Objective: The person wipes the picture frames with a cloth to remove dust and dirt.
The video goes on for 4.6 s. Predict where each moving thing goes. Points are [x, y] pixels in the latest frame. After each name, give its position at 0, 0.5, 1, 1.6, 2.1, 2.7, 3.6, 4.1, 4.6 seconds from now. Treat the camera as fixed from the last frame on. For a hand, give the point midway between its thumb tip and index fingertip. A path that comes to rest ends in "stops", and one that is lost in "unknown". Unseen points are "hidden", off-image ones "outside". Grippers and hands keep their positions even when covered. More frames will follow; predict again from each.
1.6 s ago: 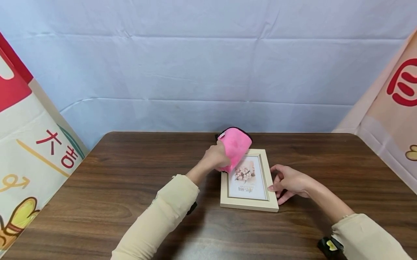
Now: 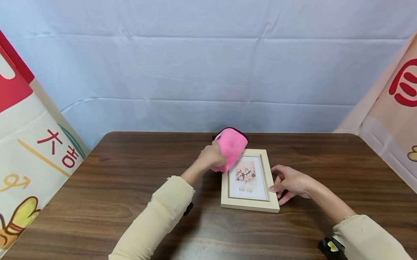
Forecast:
pink cloth with black trim: [230, 148] [229, 158] [230, 171] [248, 176] [246, 176] [227, 173] [222, 171] [223, 156] [221, 154]
left hand: [224, 153] [222, 165] [221, 182] [243, 190] [241, 191] [218, 189] [215, 184] [217, 167] [216, 163]

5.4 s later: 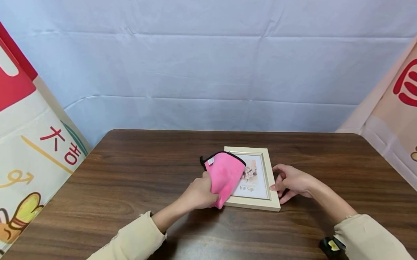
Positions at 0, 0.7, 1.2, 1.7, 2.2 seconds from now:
pink cloth with black trim: [224, 176] [226, 163] [225, 153] [219, 145] [182, 140]
left hand: [218, 187] [219, 172] [219, 161] [212, 155] [179, 148]

